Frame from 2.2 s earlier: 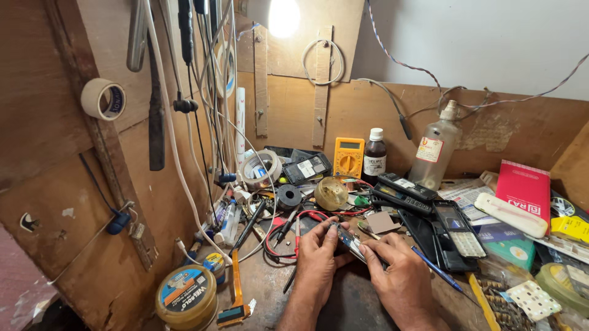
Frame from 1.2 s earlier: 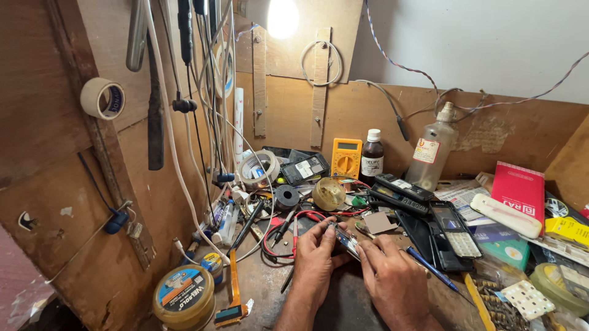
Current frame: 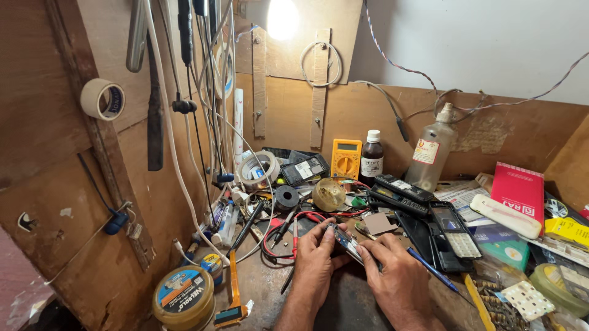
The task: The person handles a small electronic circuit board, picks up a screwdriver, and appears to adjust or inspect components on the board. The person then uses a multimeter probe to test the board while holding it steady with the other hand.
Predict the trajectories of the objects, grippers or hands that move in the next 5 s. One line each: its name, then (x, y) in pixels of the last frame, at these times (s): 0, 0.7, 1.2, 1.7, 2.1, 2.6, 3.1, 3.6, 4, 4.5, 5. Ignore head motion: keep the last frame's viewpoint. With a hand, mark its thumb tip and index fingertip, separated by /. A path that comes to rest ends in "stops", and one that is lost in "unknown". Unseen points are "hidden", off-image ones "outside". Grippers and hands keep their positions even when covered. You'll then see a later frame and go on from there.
small blue phone circuit board: (349, 245) (352, 247) (357, 250) (353, 252) (353, 253) (353, 249) (349, 242) (354, 241) (342, 252) (360, 275) (358, 276)
left hand: (329, 227)/(336, 219) (331, 227)/(338, 220) (329, 227)/(334, 218) (334, 238)/(331, 216) (334, 238)/(332, 217) (333, 238)/(331, 215) (329, 227)/(324, 212) (332, 232)/(328, 214) (318, 247)/(312, 228) (337, 261)/(319, 247) (313, 260)/(312, 234)
right hand: (360, 250)/(363, 244) (365, 244)/(367, 238) (391, 240)/(396, 239) (383, 254)/(396, 248) (387, 255)/(400, 250) (390, 241)/(395, 241) (358, 265)/(373, 235) (367, 260)/(381, 227) (392, 243)/(396, 235) (386, 256)/(390, 250) (386, 258)/(392, 256)

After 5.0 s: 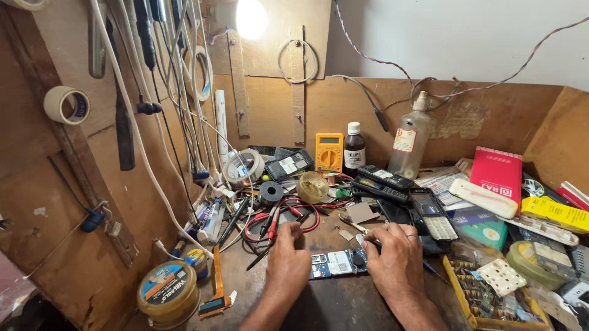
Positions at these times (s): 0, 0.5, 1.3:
small blue phone circuit board: (337, 263) (337, 263) (324, 258)
left hand: (295, 251)/(295, 227) (330, 280)/(315, 227) (330, 286)/(294, 222)

